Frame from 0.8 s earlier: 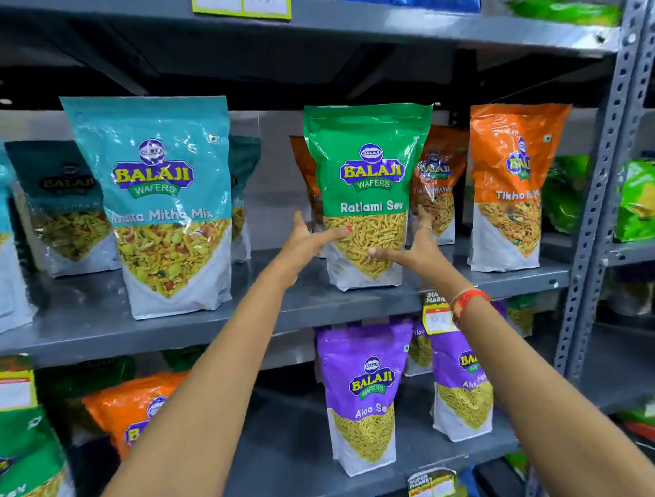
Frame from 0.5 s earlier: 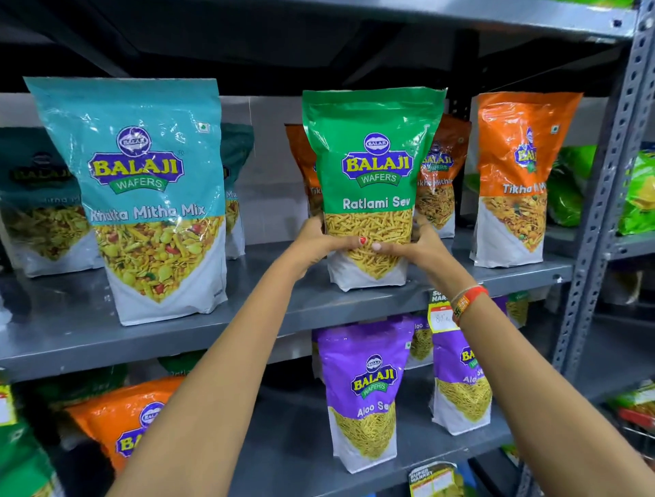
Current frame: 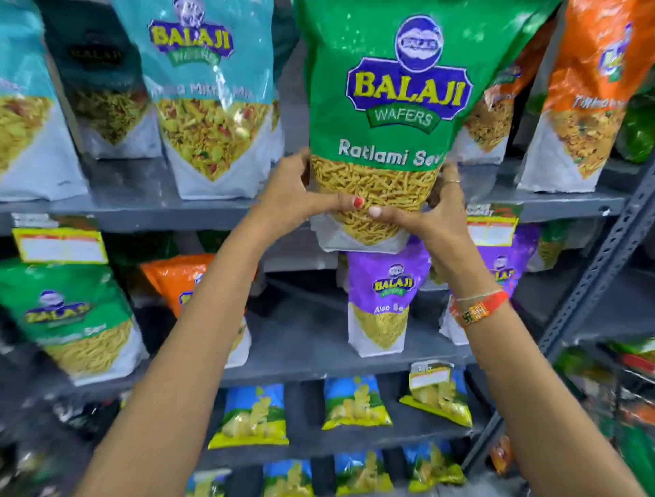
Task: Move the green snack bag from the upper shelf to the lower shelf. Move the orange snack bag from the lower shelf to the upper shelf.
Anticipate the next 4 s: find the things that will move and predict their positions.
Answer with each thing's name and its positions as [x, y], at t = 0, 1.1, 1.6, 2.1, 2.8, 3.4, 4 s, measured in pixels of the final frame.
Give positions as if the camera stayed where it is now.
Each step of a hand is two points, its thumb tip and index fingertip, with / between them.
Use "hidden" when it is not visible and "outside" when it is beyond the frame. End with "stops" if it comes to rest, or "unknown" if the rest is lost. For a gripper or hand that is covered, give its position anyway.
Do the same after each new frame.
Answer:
green Balaji Ratlami Sev bag: [394, 113] [278, 284] [322, 260] stops
orange Balaji Tikha Mitha bag: [189, 297] [189, 297] [189, 297] [190, 293] [245, 203] [454, 17] [428, 70]
left hand: [359, 200]/[348, 158] [294, 330]/[284, 309] [206, 337]/[187, 326] [209, 340]/[195, 320] [260, 290]/[236, 257] [433, 117]/[398, 94] [409, 149]/[377, 117]
right hand: [371, 210]/[413, 170] [301, 343]/[328, 313] [235, 370]/[262, 335] [208, 351]/[241, 314] [261, 301]/[300, 251] [422, 142]/[463, 99] [412, 156]/[450, 125]

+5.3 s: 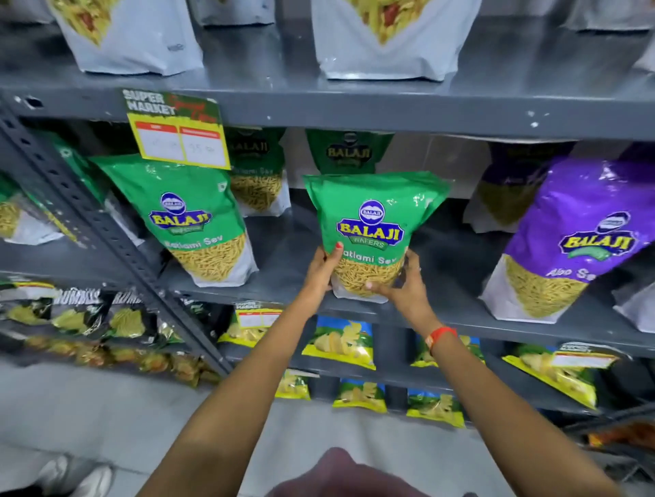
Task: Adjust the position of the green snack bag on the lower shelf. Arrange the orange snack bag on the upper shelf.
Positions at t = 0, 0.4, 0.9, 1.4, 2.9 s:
green Balaji Ratlami Sev bag: [370, 236] [344, 231] [344, 234] [352, 230] [352, 230]
left hand: [340, 244]/[337, 241] [315, 244]/[316, 240] [314, 247]/[314, 243] [319, 253]/[306, 244] outside
right hand: [366, 288]/[394, 252] [349, 282]/[374, 249] [348, 283]/[375, 251] [382, 283]/[421, 250] outside

